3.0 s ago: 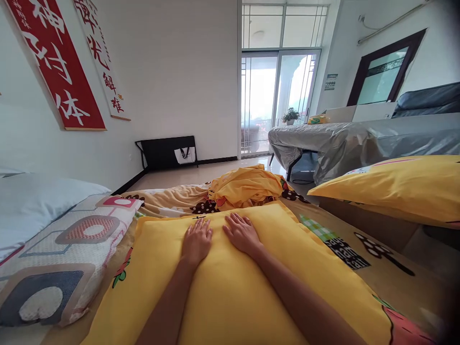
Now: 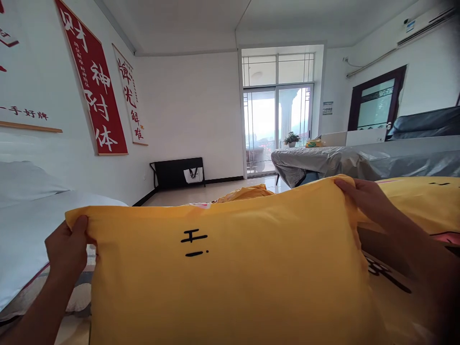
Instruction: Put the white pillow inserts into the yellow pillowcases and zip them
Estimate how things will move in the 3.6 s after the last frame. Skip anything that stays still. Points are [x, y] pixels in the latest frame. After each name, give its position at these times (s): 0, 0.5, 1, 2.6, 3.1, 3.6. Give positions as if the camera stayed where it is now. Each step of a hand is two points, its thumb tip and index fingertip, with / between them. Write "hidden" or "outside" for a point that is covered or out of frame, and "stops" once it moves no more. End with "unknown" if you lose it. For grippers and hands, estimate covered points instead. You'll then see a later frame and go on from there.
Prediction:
stuffed yellow pillow with Hi print: [226, 268] [221, 270] [215, 271] [225, 277] [222, 266] [225, 266]
right hand: [334, 182]/[334, 188] [295, 179]/[291, 171] [205, 211]/[209, 219] [288, 204]/[290, 208] [289, 195]/[293, 197] unknown

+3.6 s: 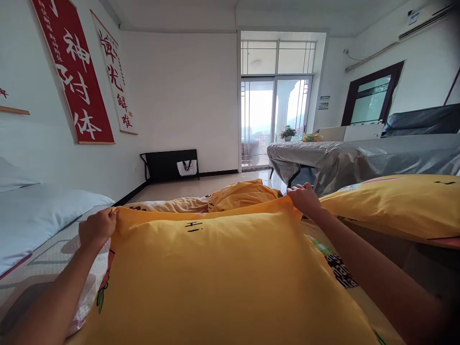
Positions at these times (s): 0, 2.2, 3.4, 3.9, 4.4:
stuffed yellow pillow with Hi print: [219, 273] [214, 282] [221, 296] stops

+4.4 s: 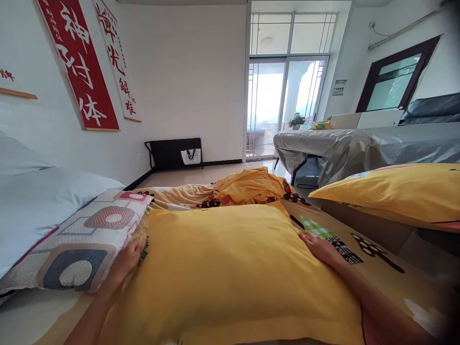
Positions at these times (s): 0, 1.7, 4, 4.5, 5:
stuffed yellow pillow with Hi print: [230, 268] [230, 268] outside outside outside
right hand: [297, 232]/[297, 230] [282, 239]/[278, 226] unknown

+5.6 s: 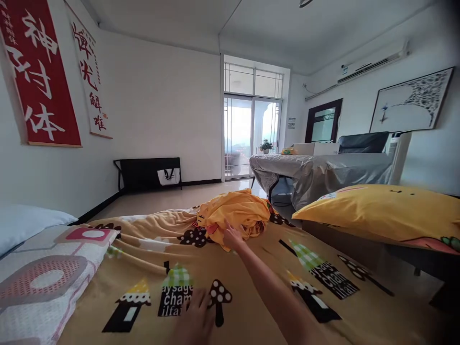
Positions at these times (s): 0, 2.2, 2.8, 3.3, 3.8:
empty yellow pillowcase with rabbit print: [229, 225] [211, 275] [204, 281] [181, 291] [181, 293]
left hand: [210, 315]/[212, 296] [124, 271]/[125, 273] [100, 284]/[100, 289] unknown
right hand: [219, 235]/[220, 229] [246, 230]/[241, 230] [245, 232]/[239, 232] [246, 242]/[240, 243] outside/[175, 313]

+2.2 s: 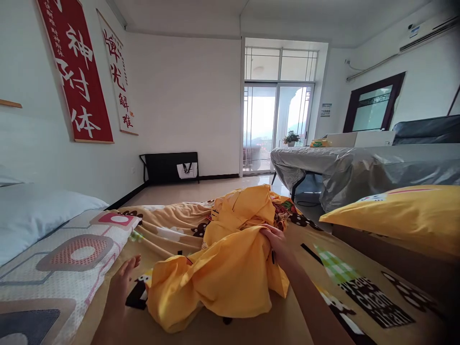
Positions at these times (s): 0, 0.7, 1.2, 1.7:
empty yellow pillowcase with rabbit print: [219, 271] [212, 276] [191, 281] [189, 284]
left hand: [138, 255]/[141, 257] [119, 263]/[121, 267] unknown
right hand: [260, 229]/[255, 229] [259, 231]/[253, 230] [260, 241]/[254, 242] [194, 340]/[182, 302]

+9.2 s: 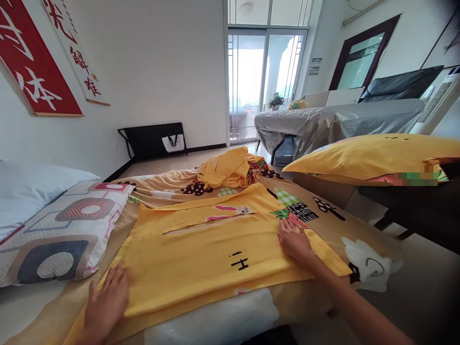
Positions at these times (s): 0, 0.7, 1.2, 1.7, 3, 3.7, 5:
left hand: [130, 279]/[139, 267] [184, 270]/[184, 253] [127, 307]/[134, 289] [133, 292]/[143, 275] [160, 253]/[164, 240] [168, 206]/[164, 203] [159, 204]/[152, 203]
right hand: [275, 233]/[273, 222] [266, 242]/[267, 228] [274, 238]/[271, 228] [248, 239]/[245, 225] [245, 213]/[241, 209] [247, 191]/[249, 187] [232, 194]/[234, 189]

